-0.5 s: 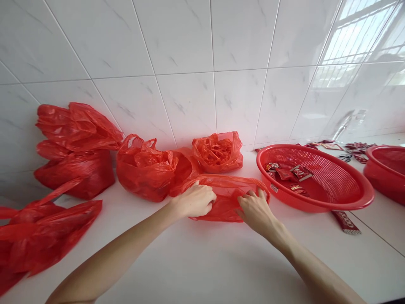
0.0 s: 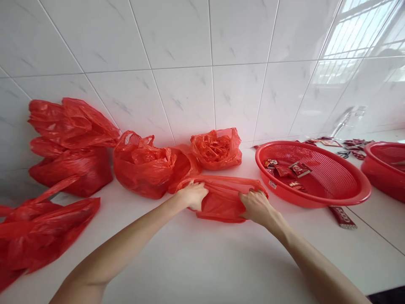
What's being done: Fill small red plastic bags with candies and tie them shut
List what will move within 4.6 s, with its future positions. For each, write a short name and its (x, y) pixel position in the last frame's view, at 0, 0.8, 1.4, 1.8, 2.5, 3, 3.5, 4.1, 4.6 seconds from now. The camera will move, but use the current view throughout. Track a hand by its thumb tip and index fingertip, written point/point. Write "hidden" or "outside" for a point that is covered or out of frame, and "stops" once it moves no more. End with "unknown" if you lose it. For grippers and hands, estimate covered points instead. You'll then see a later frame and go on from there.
small red plastic bag: (223, 199) (231, 203) (235, 202) stops
left hand: (195, 210)/(202, 203) (219, 212)/(216, 198) (266, 280)/(268, 277) (269, 289)/(273, 281) (265, 290)/(271, 291) (265, 290)/(273, 291) (268, 293)/(273, 293) (272, 295)/(271, 295) (272, 294)/(274, 294)
right hand: (241, 213)/(243, 203) (245, 209)/(246, 200) (269, 173)/(268, 156) (269, 177)/(268, 170) (278, 164)/(271, 159) unknown

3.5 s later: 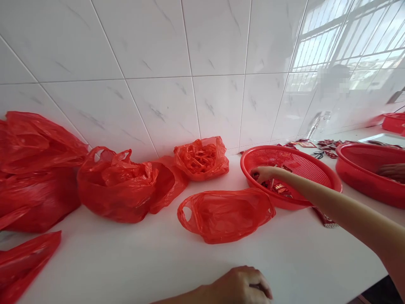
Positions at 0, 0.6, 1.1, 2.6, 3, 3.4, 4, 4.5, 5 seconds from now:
red and white KitKat packet: hidden hidden (277, 166) (210, 198) (216, 219) (213, 213) (230, 203) (223, 209) (220, 214)
red and orange candy packet: hidden hidden hidden (236, 217) (236, 217) (236, 217) (236, 217) (235, 218) (233, 199)
small dark red candy packet: hidden hidden hidden (227, 203) (229, 196) (224, 204) (215, 212) (211, 208) (209, 207)
left hand: outside outside outside (207, 188)/(206, 191) (217, 201)/(212, 209) (215, 198)/(209, 207) (219, 209)/(220, 204) (207, 208)/(214, 198) (213, 220)/(222, 210)

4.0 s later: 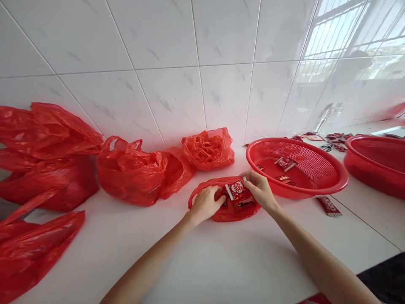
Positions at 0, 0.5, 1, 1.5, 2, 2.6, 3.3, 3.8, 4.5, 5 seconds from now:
red and white KitKat packet: (235, 190) (228, 196) (225, 200) stops
red and orange candy packet: (244, 203) (240, 202) (239, 185) (236, 184) stops
small dark red candy packet: (221, 198) (216, 195) (215, 194) stops
small dark wrapped candy: (260, 167) (260, 167) (260, 167) (260, 167) (260, 167) (260, 167) (263, 162) (265, 159) (230, 189) (231, 189)
left hand: (224, 196)/(225, 192) (213, 195)/(219, 187) (218, 206)/(227, 197) (219, 207)/(220, 206) (247, 233)/(253, 230) (271, 281)/(271, 274) (269, 282)/(271, 278) (273, 285)/(272, 277) (230, 208)/(235, 205) (229, 189)/(228, 192)
right hand: (241, 183)/(237, 179) (239, 208)/(230, 192) (242, 192)/(236, 184) (242, 201)/(233, 191) (237, 195)/(228, 195) (285, 185)/(284, 180) (251, 161)/(257, 162) (263, 162)/(260, 160) (229, 193)/(229, 189) (233, 194)/(235, 191)

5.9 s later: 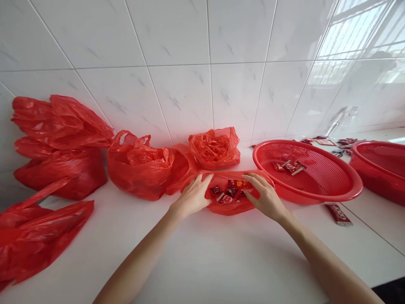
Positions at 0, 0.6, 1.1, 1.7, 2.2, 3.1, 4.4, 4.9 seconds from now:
small red plastic bag: (228, 194) (216, 192) (212, 186) (201, 199) (218, 197) (229, 194) (228, 178) (223, 188)
left hand: (207, 200)/(214, 176) (199, 187)/(201, 168) (179, 161)/(178, 151) (184, 159)/(179, 142) (226, 164)/(223, 149) (229, 148)/(227, 141) (193, 151)/(190, 131) (208, 153)/(206, 151)
right hand: (246, 187)/(240, 177) (236, 186)/(234, 168) (253, 148)/(252, 143) (247, 186)/(235, 147) (225, 169)/(235, 174) (242, 151)/(242, 162) (251, 136)/(257, 152) (240, 145)/(240, 155)

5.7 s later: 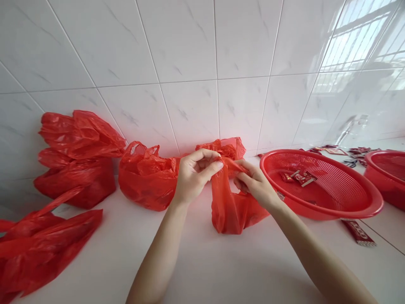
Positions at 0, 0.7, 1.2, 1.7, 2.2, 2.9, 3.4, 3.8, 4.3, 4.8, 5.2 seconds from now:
small red plastic bag: (234, 205) (239, 207) (242, 208) (242, 206) (237, 196) (227, 199) (232, 205) (234, 207) (225, 205) (227, 203) (229, 202)
left hand: (224, 161)/(220, 159) (228, 166)/(228, 159) (240, 192)/(248, 186) (243, 183)/(243, 162) (237, 164)/(239, 170) (214, 160)/(209, 165) (231, 159)/(228, 164) (246, 172)/(242, 172) (225, 157)/(220, 156) (226, 157)/(221, 159) (229, 162)/(224, 161)
right hand: (234, 172)/(231, 172) (235, 168)/(245, 187) (240, 164)/(241, 173) (241, 168)/(239, 177) (242, 169)/(238, 168) (248, 204)/(241, 208) (239, 172)/(240, 177) (241, 168)/(243, 167) (223, 203)/(215, 188) (226, 201)/(219, 189) (227, 182)/(229, 185)

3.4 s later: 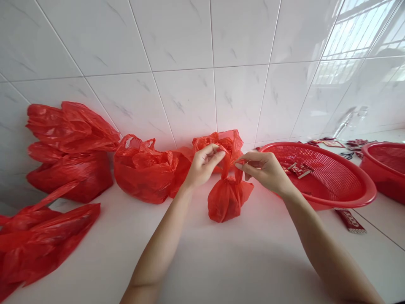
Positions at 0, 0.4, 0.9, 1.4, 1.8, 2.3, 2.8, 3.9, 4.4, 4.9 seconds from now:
small red plastic bag: (228, 197) (230, 199) (220, 198) (223, 195) (225, 194) (223, 186) (228, 188) (227, 190) (230, 190) (230, 193)
left hand: (227, 151)/(224, 157) (242, 164)/(238, 164) (221, 149)/(215, 149) (221, 150)/(216, 151) (225, 155)/(220, 154) (223, 155)/(220, 164) (229, 161)/(217, 170) (227, 154)/(217, 164) (234, 162)/(225, 170) (235, 161)/(225, 170)
right hand: (235, 164)/(236, 170) (236, 160)/(239, 160) (219, 195)/(212, 181) (222, 194)/(216, 182) (223, 175)/(225, 177) (230, 172)/(227, 173) (230, 177)/(232, 183) (228, 184)/(234, 183) (224, 181)/(228, 179) (226, 181)/(228, 177)

